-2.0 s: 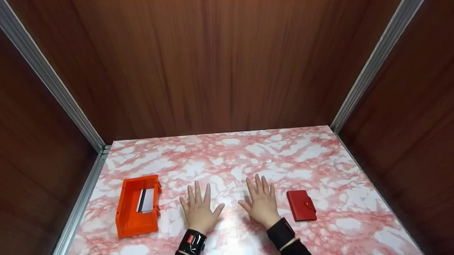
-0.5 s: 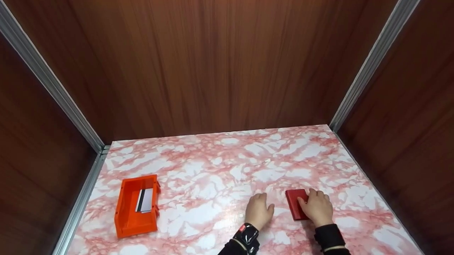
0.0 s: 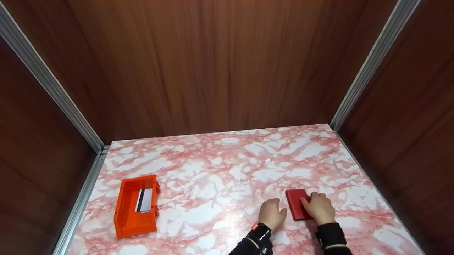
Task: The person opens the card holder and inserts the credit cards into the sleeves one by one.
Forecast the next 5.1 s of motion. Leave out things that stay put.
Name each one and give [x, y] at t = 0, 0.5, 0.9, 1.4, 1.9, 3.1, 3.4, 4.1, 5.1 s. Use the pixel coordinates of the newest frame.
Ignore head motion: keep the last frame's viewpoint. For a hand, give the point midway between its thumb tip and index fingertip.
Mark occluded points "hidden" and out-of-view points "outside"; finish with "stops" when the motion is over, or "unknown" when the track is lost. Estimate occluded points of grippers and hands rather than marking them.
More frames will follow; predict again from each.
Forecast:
red card holder: [299, 205] [298, 205] [294, 206] [273, 199] [248, 194] [231, 195] stops
left hand: [286, 202] [296, 208] [289, 203] [268, 193] [245, 189] [228, 190] stops
right hand: [310, 197] [308, 198] [304, 199] [283, 191] [259, 187] [242, 189] [240, 189] [242, 189] [247, 188]

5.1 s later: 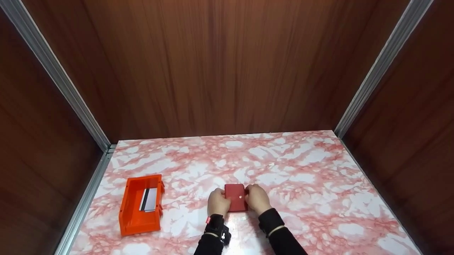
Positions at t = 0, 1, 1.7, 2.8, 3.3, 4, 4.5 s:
left hand: [232, 193] [231, 193] [231, 193] [245, 188] [241, 190] [233, 189] [225, 188]

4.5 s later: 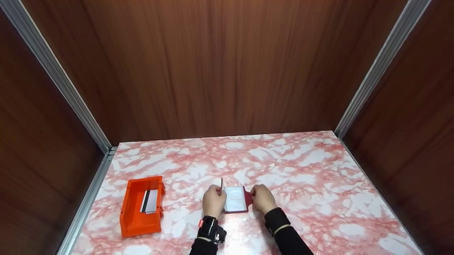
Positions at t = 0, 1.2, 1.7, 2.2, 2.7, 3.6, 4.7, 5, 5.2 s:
left hand: [225, 189] [213, 196] stops
right hand: [256, 194] [255, 194] [256, 194] [256, 194] [255, 193] [247, 187] [243, 189] stops

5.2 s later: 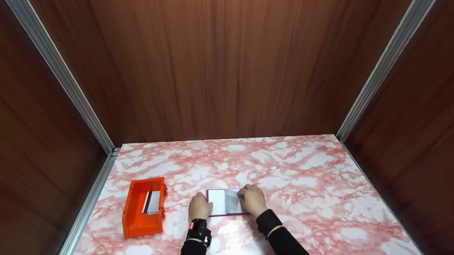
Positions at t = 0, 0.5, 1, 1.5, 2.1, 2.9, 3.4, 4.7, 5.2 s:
right hand: [242, 193] [237, 194] [233, 195] [231, 198] [231, 200] [230, 201] [230, 201] [233, 199] [243, 201]

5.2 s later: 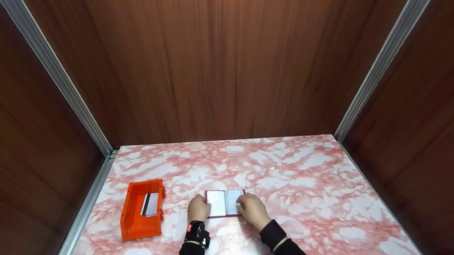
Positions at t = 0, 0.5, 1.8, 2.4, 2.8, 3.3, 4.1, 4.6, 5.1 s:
left hand: [210, 201] [211, 201] [211, 192] [192, 184] [178, 183] [160, 184] [149, 195] [152, 199] [154, 204]

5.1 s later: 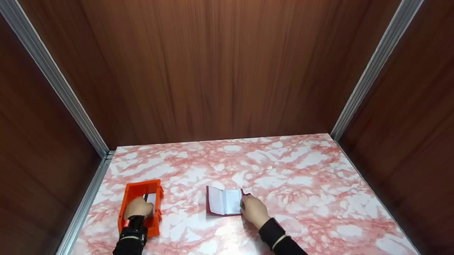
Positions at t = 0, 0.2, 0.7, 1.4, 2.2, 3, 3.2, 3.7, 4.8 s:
left hand: [152, 205] [153, 204] [154, 203] [154, 201] [152, 201] [153, 202] [151, 202] [151, 203] [144, 198]

